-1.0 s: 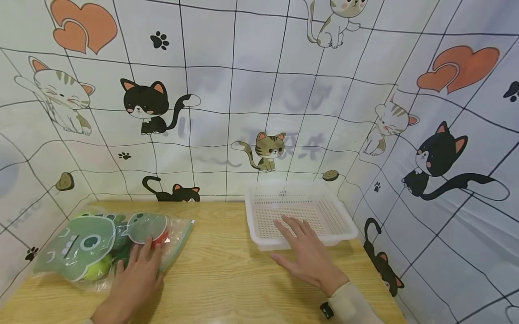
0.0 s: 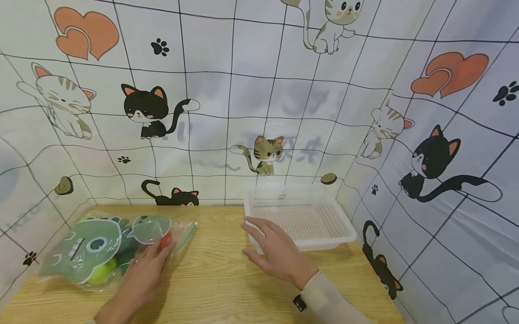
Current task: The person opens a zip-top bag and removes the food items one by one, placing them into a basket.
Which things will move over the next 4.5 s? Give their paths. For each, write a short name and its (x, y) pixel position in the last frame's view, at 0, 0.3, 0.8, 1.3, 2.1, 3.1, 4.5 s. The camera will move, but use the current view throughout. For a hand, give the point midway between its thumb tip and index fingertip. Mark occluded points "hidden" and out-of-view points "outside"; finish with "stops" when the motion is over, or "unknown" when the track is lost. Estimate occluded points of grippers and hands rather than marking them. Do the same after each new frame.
clear zip-top bag with green cartoon print: (114, 248) (118, 247) (130, 249) (139, 249) (151, 247) (169, 244) (192, 238)
orange-red tomato: (164, 240) (169, 239) hidden hidden (199, 247) (206, 253) (213, 261)
left hand: (174, 251) (180, 249) (188, 247) (194, 247) (205, 252) (213, 258) (221, 252)
right hand: (245, 238) (235, 237) (218, 240) (211, 240) (224, 247) (227, 256) (242, 261)

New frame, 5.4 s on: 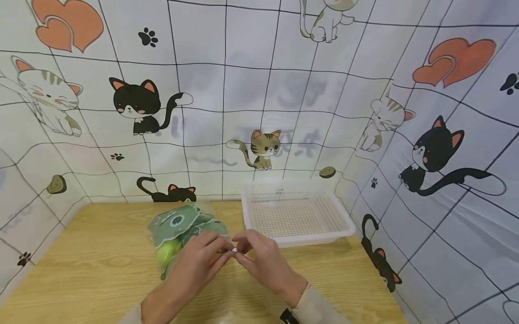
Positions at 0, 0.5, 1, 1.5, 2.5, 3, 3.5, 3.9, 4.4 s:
clear zip-top bag with green cartoon print: (187, 236) (185, 237) (193, 235) (196, 236) (197, 236) stops
orange-red tomato: hidden hidden (211, 254) (215, 249) (219, 242) (222, 239) (222, 241) (222, 244) (224, 245)
left hand: (236, 253) (232, 249) (213, 247) (195, 248) (185, 248) (172, 250) (186, 249) (202, 244) (206, 246)
right hand: (237, 248) (235, 250) (248, 239) (254, 232) (238, 228) (244, 223) (244, 226) (242, 230) (241, 233)

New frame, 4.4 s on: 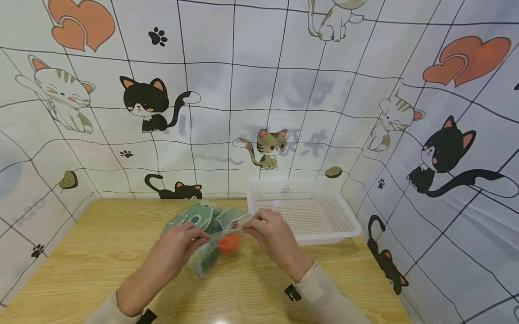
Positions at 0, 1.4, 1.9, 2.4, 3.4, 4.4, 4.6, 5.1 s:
orange-red tomato: (230, 242) (226, 247) (226, 247) (226, 248) (226, 248) (226, 248) (222, 250) (221, 251)
right hand: (246, 231) (224, 243) (228, 251) (233, 257) (241, 269) (225, 255) (228, 248) (228, 253)

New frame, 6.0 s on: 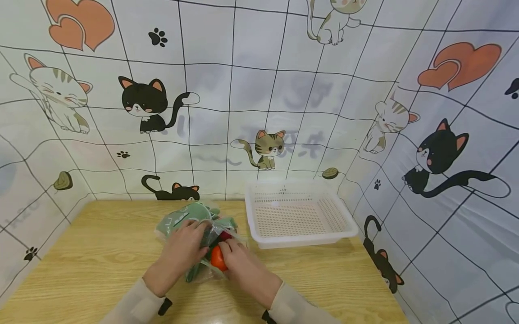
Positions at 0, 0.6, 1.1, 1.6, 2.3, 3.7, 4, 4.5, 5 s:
orange-red tomato: (221, 257) (230, 246) (259, 220) (281, 200) (296, 196) (306, 209) stops
right hand: (225, 259) (234, 247) (259, 221) (281, 200) (299, 196) (288, 196) (259, 211) (223, 248) (225, 246)

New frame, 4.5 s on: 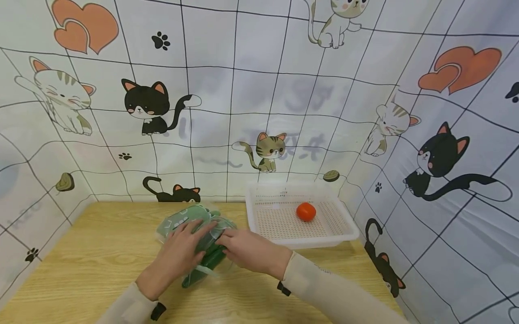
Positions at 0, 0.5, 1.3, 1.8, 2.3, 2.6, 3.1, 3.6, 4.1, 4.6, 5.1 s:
small round crimson fruit: hidden hidden hidden hidden (225, 238) (225, 238) (228, 231) (248, 215) (272, 203) (285, 196) (288, 193)
left hand: (213, 239) (209, 239) (207, 238) (207, 239) (207, 234) (207, 234) (204, 233) stops
right hand: (224, 250) (226, 248) (229, 239) (231, 240) (229, 241) (229, 241) (228, 233) (249, 217) (274, 205) (286, 197) (287, 195)

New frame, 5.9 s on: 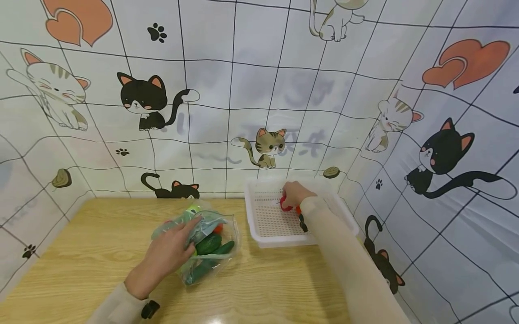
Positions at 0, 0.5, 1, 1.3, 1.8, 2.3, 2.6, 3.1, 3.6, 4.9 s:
right hand: (287, 203) (286, 199) (277, 198) (261, 205) (224, 236) (218, 252) (222, 256) (220, 256) (221, 252) (218, 245)

